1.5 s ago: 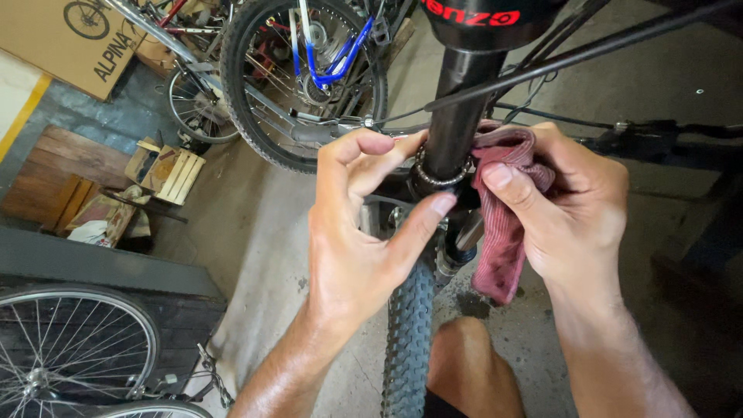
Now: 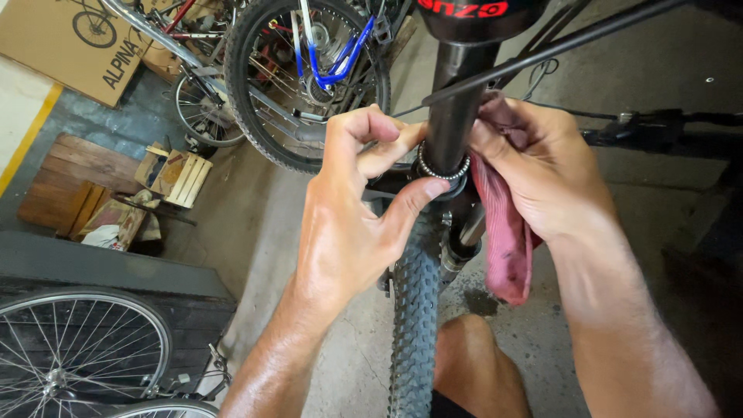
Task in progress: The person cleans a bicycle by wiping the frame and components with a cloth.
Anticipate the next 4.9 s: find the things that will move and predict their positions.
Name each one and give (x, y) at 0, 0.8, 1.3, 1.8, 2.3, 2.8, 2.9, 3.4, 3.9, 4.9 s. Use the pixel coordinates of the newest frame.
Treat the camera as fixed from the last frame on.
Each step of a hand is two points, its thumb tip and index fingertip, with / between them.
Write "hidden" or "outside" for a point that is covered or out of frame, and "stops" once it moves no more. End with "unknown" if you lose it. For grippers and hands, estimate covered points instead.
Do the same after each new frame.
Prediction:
red cloth rag: (503, 215) (504, 184) (509, 197) (527, 175) (534, 196) (531, 183) (529, 189) (470, 239) (486, 220) (509, 167)
left hand: (448, 181)/(392, 143) (424, 193)/(385, 140) (436, 182)/(401, 132) (434, 180)/(403, 143) (429, 186)/(394, 151) (429, 189)/(392, 147) (430, 189)/(394, 142) (442, 177)/(397, 124) (439, 180)/(383, 119) (432, 175)/(419, 152)
right hand: (465, 129)/(454, 110) (472, 148)/(472, 146) (480, 164)/(479, 156) (582, 130)/(516, 110) (559, 150)/(545, 133) (544, 159)/(525, 169) (530, 158)/(520, 149) (430, 190)/(436, 141) (468, 179)/(456, 146) (457, 153)/(486, 154)

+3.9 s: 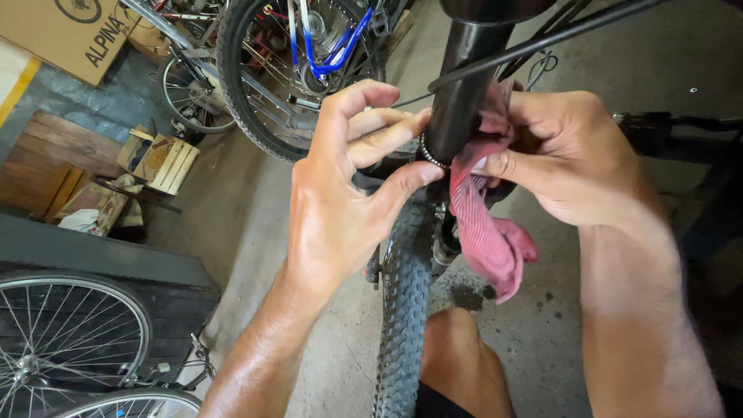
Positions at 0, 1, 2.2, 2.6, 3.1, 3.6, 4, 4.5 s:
red cloth rag: (483, 209) (508, 157) (476, 218) (501, 201) (495, 204) (505, 184) (487, 190) (507, 188)
left hand: (441, 165)/(388, 100) (434, 159)/(421, 137) (436, 160)/(429, 117) (435, 166)/(426, 119) (424, 156)/(435, 98) (439, 175)/(424, 120) (443, 171)/(425, 113) (450, 172)/(430, 114)
right hand: (466, 168)/(456, 135) (457, 142)/(486, 143) (447, 167)/(450, 131) (482, 145)/(468, 146) (472, 102)/(462, 122) (487, 107)/(471, 113) (451, 160)/(459, 115) (477, 133)/(472, 124)

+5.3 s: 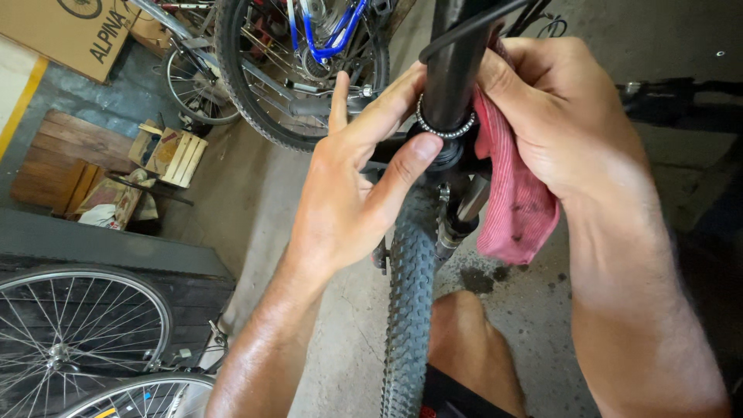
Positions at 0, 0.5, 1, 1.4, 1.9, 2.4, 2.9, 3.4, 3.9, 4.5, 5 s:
red cloth rag: (511, 186) (508, 176) (498, 176) (506, 178) (510, 184) (511, 173) (517, 166) (541, 137) (525, 146) (559, 138) (618, 194)
silver ball bearing ring: (446, 120) (446, 119) (443, 117) (447, 117) (445, 120) (444, 122) (445, 122) (447, 128) (441, 127) (444, 146) (444, 146)
left hand: (433, 142)/(430, 74) (422, 149)/(419, 59) (459, 143)/(427, 86) (451, 140)/(433, 82) (433, 138)/(444, 116) (409, 141)/(419, 94) (440, 143)/(440, 96) (420, 123)/(402, 45) (415, 132)/(375, 44) (447, 216)/(422, 165) (582, 261)/(544, 234)
right hand: (467, 44)/(461, 104) (480, 59)/(479, 105) (489, 63)/(498, 126) (476, 35)/(477, 102) (460, 21)/(454, 84) (481, 55)/(499, 113) (498, 83)/(499, 133) (516, 106)/(527, 75) (474, 145)/(503, 81) (602, 118)/(558, 66) (666, 168)/(640, 136)

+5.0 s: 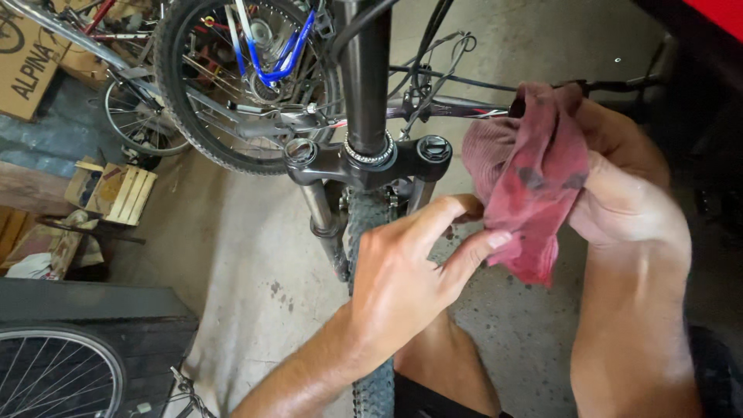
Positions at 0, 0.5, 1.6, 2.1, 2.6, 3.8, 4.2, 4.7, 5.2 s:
red cloth rag: (528, 176) (490, 211) (527, 203) (506, 216) (612, 224) (432, 133) (424, 154) (422, 143) (449, 144)
silver ball bearing ring: (369, 150) (369, 150) (369, 150) (369, 150) (369, 150) (371, 131) (370, 111) stops
left hand: (504, 238)/(472, 218) (414, 182)/(414, 184) (504, 117)/(491, 47) (531, 135)/(516, 76) (425, 192)/(410, 143) (362, 146)/(350, 108) (357, 123)/(352, 104) (346, 143)/(349, 124) (353, 124)/(353, 109)
right hand: (563, 151)/(543, 127) (571, 165)/(581, 178) (570, 179)/(561, 164) (540, 267)/(530, 212) (588, 169)/(545, 149) (407, 161)/(404, 119) (392, 180)/(390, 134) (385, 117)/(397, 86) (426, 141)/(436, 104)

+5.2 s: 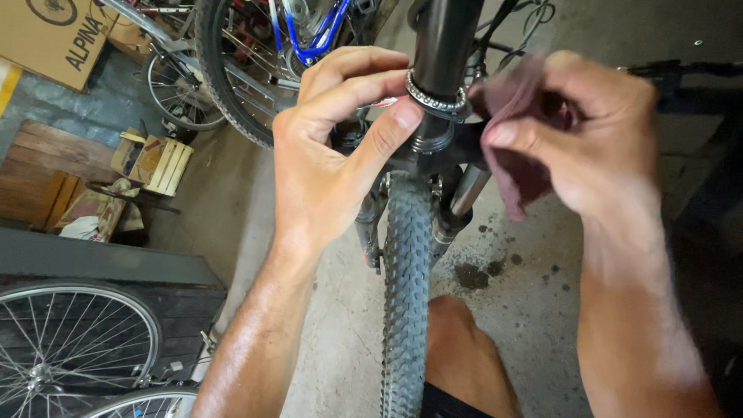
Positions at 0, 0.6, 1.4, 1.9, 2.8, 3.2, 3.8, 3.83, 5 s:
red cloth rag: (514, 134) (479, 138) (488, 116) (485, 104) (453, 167) (485, 164) (442, 188) (439, 184) (469, 153)
silver ball bearing ring: (437, 94) (438, 87) (439, 91) (434, 88) (440, 78) (434, 105) (425, 102) (427, 103) (435, 101)
left hand: (417, 106)/(417, 89) (427, 104)/(426, 78) (427, 106)/(428, 72) (423, 108)/(422, 61) (422, 105)/(423, 48) (383, 83)/(392, 60) (366, 117)/(363, 12) (366, 100)/(371, 18) (424, 100)/(415, 90)
right hand: (487, 128)/(504, 87) (468, 164)/(466, 161) (466, 155)/(471, 148) (461, 153)/(467, 139) (458, 153)/(443, 117) (450, 124)/(422, 119) (414, 135)/(410, 114) (419, 135)/(412, 118) (450, 119)/(456, 102)

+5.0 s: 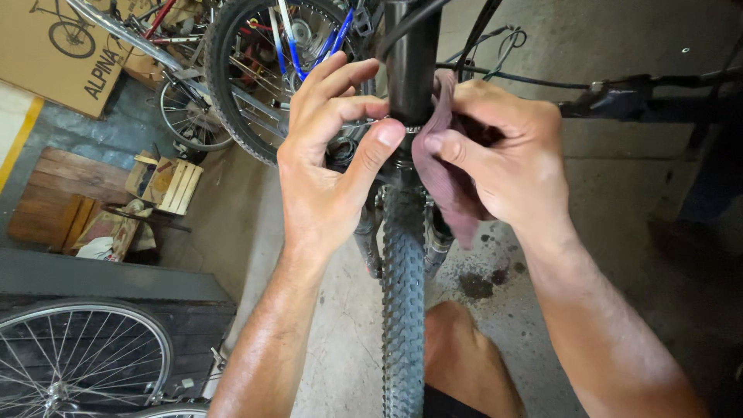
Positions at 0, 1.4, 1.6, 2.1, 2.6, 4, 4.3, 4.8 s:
red cloth rag: (447, 168) (468, 171) (475, 164) (472, 164) (472, 167) (453, 182) (453, 185) (451, 163)
silver ball bearing ring: (409, 125) (407, 138) (408, 139) (408, 140) (410, 138) (412, 113) (417, 111) (426, 89)
left hand: (396, 125)/(391, 116) (378, 139)/(392, 110) (375, 141)/(398, 109) (380, 142)/(396, 110) (384, 142)/(394, 111) (377, 147)/(377, 120) (373, 147)/(377, 120) (488, 234)/(409, 232)
right hand: (428, 138)/(432, 124) (448, 116)/(440, 90) (459, 115)/(452, 93) (454, 121)/(448, 98) (453, 127)/(448, 100) (412, 152)/(416, 92) (411, 138)/(419, 81) (427, 106)/(463, 95)

